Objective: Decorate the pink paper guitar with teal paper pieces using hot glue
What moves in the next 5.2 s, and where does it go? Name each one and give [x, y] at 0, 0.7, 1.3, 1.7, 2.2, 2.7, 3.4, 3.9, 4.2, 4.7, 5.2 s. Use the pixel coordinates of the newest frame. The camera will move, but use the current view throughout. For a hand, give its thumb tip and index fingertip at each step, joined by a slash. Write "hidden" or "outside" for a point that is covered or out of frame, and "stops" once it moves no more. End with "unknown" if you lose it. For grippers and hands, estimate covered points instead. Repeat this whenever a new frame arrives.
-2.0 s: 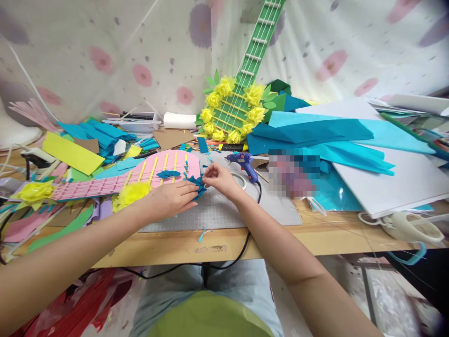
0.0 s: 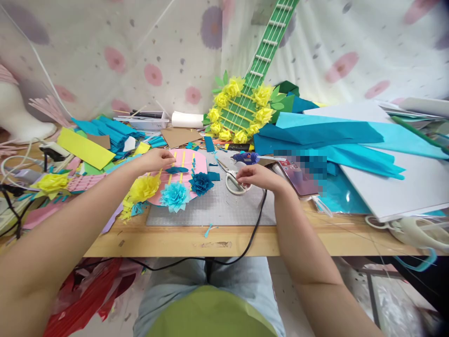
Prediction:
blue hot glue gun: [248, 158] [250, 161] [256, 149] [237, 163] [237, 163] [245, 157] stops
small teal paper leaf: [171, 169] [173, 164] [189, 157] [203, 163] [204, 163] [209, 163] [194, 162] [202, 150] [200, 152] [212, 157] [205, 168]
left hand: [179, 165]/[175, 165] [175, 166]/[168, 164] [192, 160]/[186, 160] [203, 166]/[198, 168] [204, 167]/[199, 168] [209, 167]/[204, 166] [198, 166]/[193, 151] [199, 163]/[204, 145] [198, 162]/[201, 144] [211, 170]/[207, 174] [219, 203]/[210, 186]
right hand: [237, 182]/[239, 182] [245, 170]/[251, 165] [246, 157]/[245, 162] [229, 170]/[234, 176] [231, 170]/[233, 174] [237, 163]/[238, 167] [242, 174]/[255, 175] [208, 164]/[201, 151] [203, 163]/[197, 154] [212, 159]/[215, 153] [206, 169]/[207, 165]

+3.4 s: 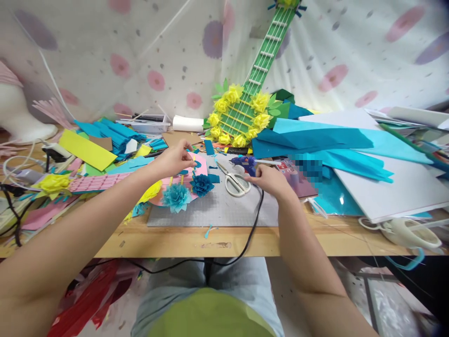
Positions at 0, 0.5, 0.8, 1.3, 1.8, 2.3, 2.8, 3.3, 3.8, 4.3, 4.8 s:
small teal paper leaf: [196, 164] [204, 153] [202, 155] [212, 159] [206, 171] [202, 176] [202, 179] [201, 179] [201, 180] hidden hidden
left hand: [199, 167]/[194, 153] [200, 165]/[205, 148] [199, 164]/[202, 146] [212, 171]/[207, 176] [219, 204]/[210, 187] [220, 207]/[211, 190] [218, 207]/[210, 190] [217, 206]/[210, 190] [217, 206]/[209, 189] [191, 176]/[190, 170] [181, 169]/[177, 167]
right hand: [241, 177]/[254, 177] [209, 166]/[203, 153] [204, 165]/[198, 156] [213, 161]/[215, 156] [207, 171]/[207, 167] [204, 177]/[203, 173] [204, 180]/[202, 177] [203, 177]/[201, 176] [207, 174]/[203, 175] [214, 167]/[212, 168] [231, 178]/[236, 181]

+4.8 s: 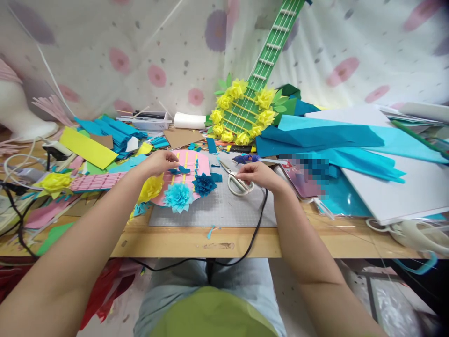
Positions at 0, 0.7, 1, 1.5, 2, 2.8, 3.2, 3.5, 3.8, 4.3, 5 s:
blue hot glue gun: [249, 159] [251, 164] [250, 161] [236, 163] [234, 165] [235, 164] [233, 166] [244, 158] [250, 159] [249, 163] [250, 163]
small teal paper leaf: [181, 168] [179, 162] [191, 162] [201, 161] [202, 161] [202, 162] [203, 162] [201, 161] [200, 160] [195, 164] [193, 164]
left hand: [182, 168]/[179, 166] [183, 164]/[177, 160] [194, 164]/[188, 162] [203, 163]/[196, 161] [205, 164]/[197, 162] [205, 165]/[197, 163] [204, 165]/[198, 163] [204, 163]/[197, 162] [203, 164]/[196, 160] [198, 167]/[190, 160] [197, 166]/[189, 163]
right hand: [235, 178]/[240, 180] [249, 174]/[257, 171] [244, 167]/[248, 167] [227, 170]/[231, 176] [226, 171]/[228, 175] [226, 172]/[229, 174] [225, 173]/[226, 171] [236, 165]/[238, 168] [243, 163]/[247, 163] [248, 175]/[257, 174] [203, 185]/[199, 179]

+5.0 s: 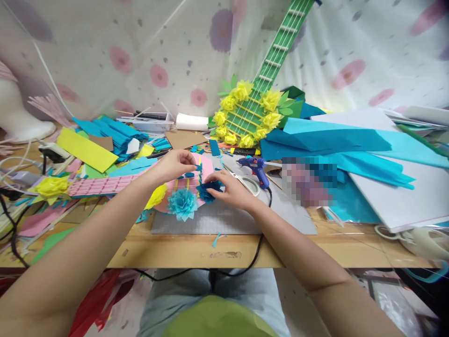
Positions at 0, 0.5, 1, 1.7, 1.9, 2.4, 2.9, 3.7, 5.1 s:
small teal paper leaf: [199, 168] [205, 179] [207, 183] [208, 184] [209, 185] hidden hidden hidden hidden
left hand: [202, 171]/[194, 168] [201, 178]/[203, 178] [201, 181]/[205, 183] [202, 183]/[205, 186] [203, 185]/[206, 188] [215, 180]/[207, 184] [223, 176]/[207, 187] [220, 178]/[210, 185] [177, 183]/[177, 170]
right hand: [208, 190]/[204, 184] [215, 200]/[208, 198] [216, 200]/[208, 199] [217, 200]/[208, 199] [217, 200]/[208, 200] [218, 201]/[209, 201] [218, 200]/[210, 201] [219, 201]/[211, 201] [226, 191]/[222, 175]

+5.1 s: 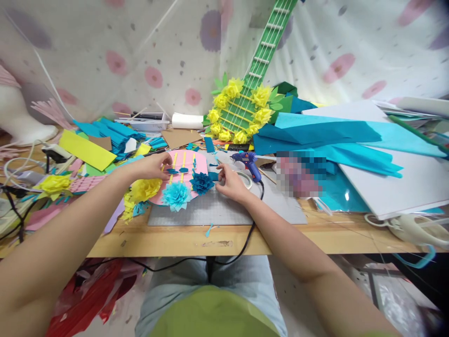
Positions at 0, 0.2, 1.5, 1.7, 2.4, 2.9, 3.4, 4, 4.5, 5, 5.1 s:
pink paper guitar: [160, 176] [160, 170] [162, 157] [161, 153] [165, 154] stops
small teal paper leaf: [172, 171] [172, 171] [172, 171] [172, 171] [172, 171] [178, 156] [181, 147] [213, 163] stops
left hand: [171, 178]/[172, 167] [166, 169]/[167, 156] unknown
right hand: [219, 185]/[216, 170] [219, 185]/[215, 170] [222, 183]/[211, 162] [218, 184]/[206, 163] [248, 181]/[249, 182] [243, 169]/[249, 163] [243, 163]/[247, 164] [244, 164]/[243, 165] [235, 171]/[236, 169] [233, 174]/[233, 169] [233, 174]/[232, 169]

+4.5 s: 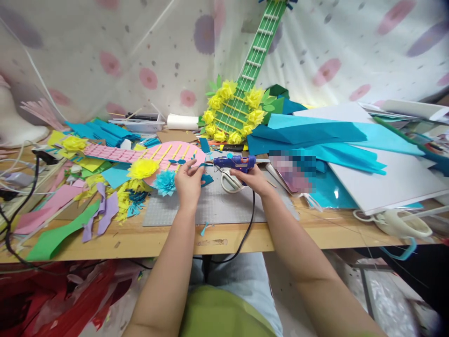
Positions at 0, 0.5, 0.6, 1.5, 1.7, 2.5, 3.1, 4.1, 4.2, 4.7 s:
small teal paper leaf: [207, 164] [205, 165] [205, 165] [207, 165] [207, 166] [178, 171] [166, 165] [187, 172] stops
left hand: [203, 166]/[198, 161] [201, 167]/[190, 158] [201, 167]/[190, 158] [204, 168]/[194, 158] [203, 167]/[194, 157] [175, 174]/[159, 160] [167, 167]/[155, 156] [185, 178]/[180, 167] [185, 179]/[181, 168] [186, 176]/[182, 171]
right hand: [229, 170]/[231, 168] [227, 173]/[227, 168] [227, 173]/[227, 168] [227, 172]/[227, 168] [232, 164]/[234, 163] [242, 170]/[253, 168] [183, 186]/[180, 171] [192, 179]/[190, 177] stops

